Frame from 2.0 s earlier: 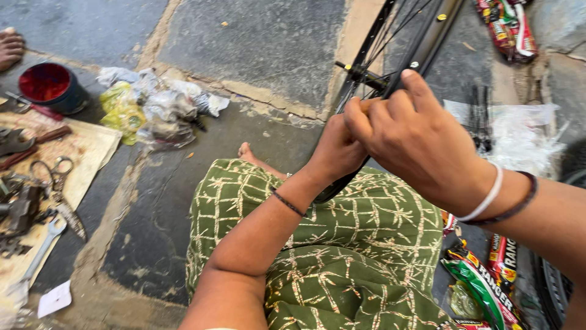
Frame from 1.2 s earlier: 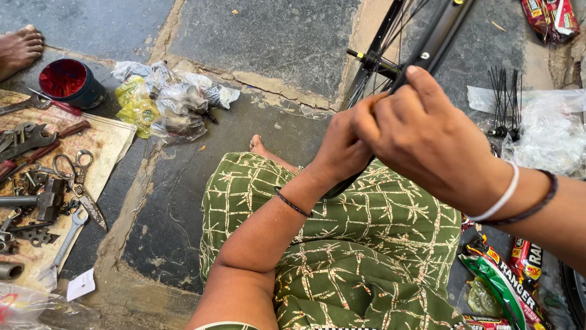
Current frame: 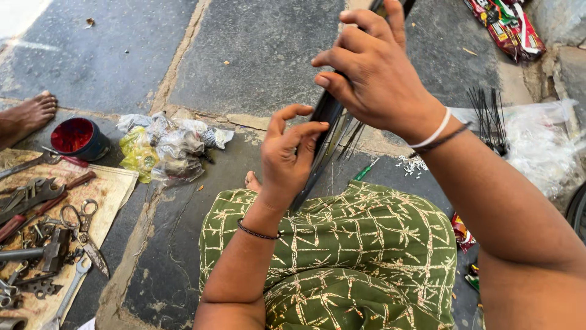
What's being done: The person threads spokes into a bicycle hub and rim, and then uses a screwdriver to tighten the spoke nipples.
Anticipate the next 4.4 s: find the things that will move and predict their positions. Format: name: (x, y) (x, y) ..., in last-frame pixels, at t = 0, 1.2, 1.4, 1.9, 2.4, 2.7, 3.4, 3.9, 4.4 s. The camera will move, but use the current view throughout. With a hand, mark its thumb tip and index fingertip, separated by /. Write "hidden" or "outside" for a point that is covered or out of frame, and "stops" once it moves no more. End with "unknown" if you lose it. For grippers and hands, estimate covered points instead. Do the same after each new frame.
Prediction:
black spoked bicycle wheel: (337, 108) (336, 110) (337, 110) (340, 112) (333, 112) (345, 96) (350, 93) stops
right hand: (321, 82)/(324, 70) (317, 80)/(319, 72) (314, 81)/(318, 74) (317, 79)/(315, 72) (315, 79)/(317, 72) (370, 82)/(355, 80) (319, 127)/(325, 125) (322, 131)/(317, 122) (318, 132)/(329, 127)

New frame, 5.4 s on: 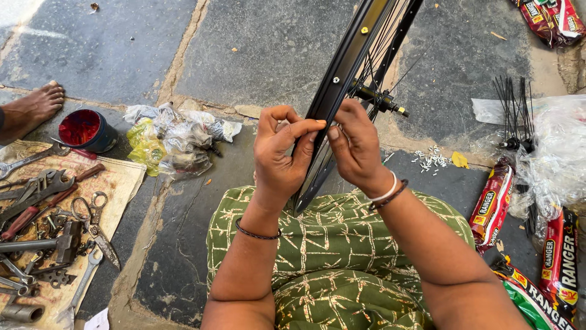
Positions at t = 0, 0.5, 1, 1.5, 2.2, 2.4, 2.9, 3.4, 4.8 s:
black spoked bicycle wheel: (353, 88) (356, 88) (366, 92) (369, 85) (367, 89) (375, 78) (373, 77) (382, 81) (363, 85)
left hand: (316, 131)/(318, 121) (314, 130)/(316, 117) (313, 128)/(314, 117) (315, 167)/(280, 135) (309, 127)/(286, 89) (312, 117)/(288, 79) (308, 112)/(281, 74) (324, 127)/(329, 112) (332, 102)/(333, 96)
right hand: (326, 131)/(322, 115) (315, 125)/(333, 120) (322, 121)/(326, 116) (317, 120)/(329, 117) (396, 148)/(404, 136) (408, 97)/(419, 83) (409, 86)/(416, 61) (307, 155)/(349, 101) (353, 126)/(356, 120)

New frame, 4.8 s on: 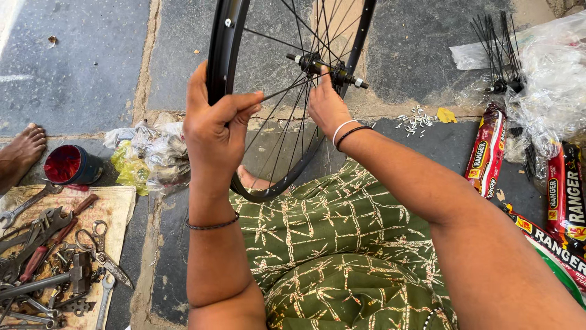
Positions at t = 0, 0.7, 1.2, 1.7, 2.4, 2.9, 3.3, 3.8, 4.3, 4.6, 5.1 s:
black spoked bicycle wheel: (309, 66) (296, 68) (293, 76) (295, 79) (293, 82) (297, 86) (292, 82) (298, 83) (288, 64) (293, 62) (292, 80)
left hand: (258, 100)/(256, 94) (261, 99)/(256, 88) (249, 109)/(250, 76) (251, 123)/(267, 105) (257, 140)/(267, 112) (262, 145)/(271, 113) (259, 151)/(271, 120) (264, 188)/(276, 164) (250, 186)/(259, 159) (254, 177)/(264, 151) (278, 158)/(287, 130)
right hand: (321, 107)/(324, 99) (296, 121)/(297, 117) (290, 94)/(288, 92) (285, 103)/(282, 100) (283, 160)/(280, 153) (285, 160)/(276, 157) (281, 157)/(278, 148) (402, 106)/(406, 92) (407, 125)/(404, 116) (408, 124)/(407, 122) (422, 95)/(414, 83)

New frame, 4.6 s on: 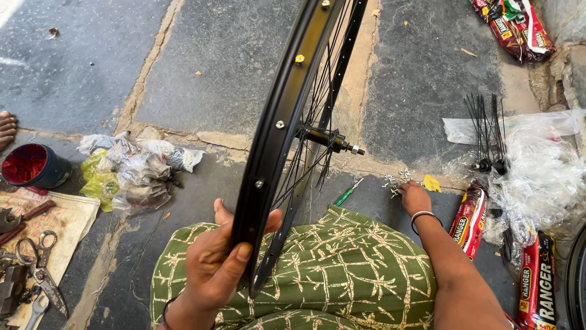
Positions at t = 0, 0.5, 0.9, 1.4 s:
black spoked bicycle wheel: (306, 133) (303, 153) (295, 163) (286, 163)
left hand: (245, 245)/(260, 215) (274, 227)/(288, 198) (285, 217)/(296, 190) (286, 220)/(293, 189)
right hand: (397, 186)/(397, 184) (417, 171)/(412, 158) (323, 245)/(299, 241) (268, 226)/(250, 207)

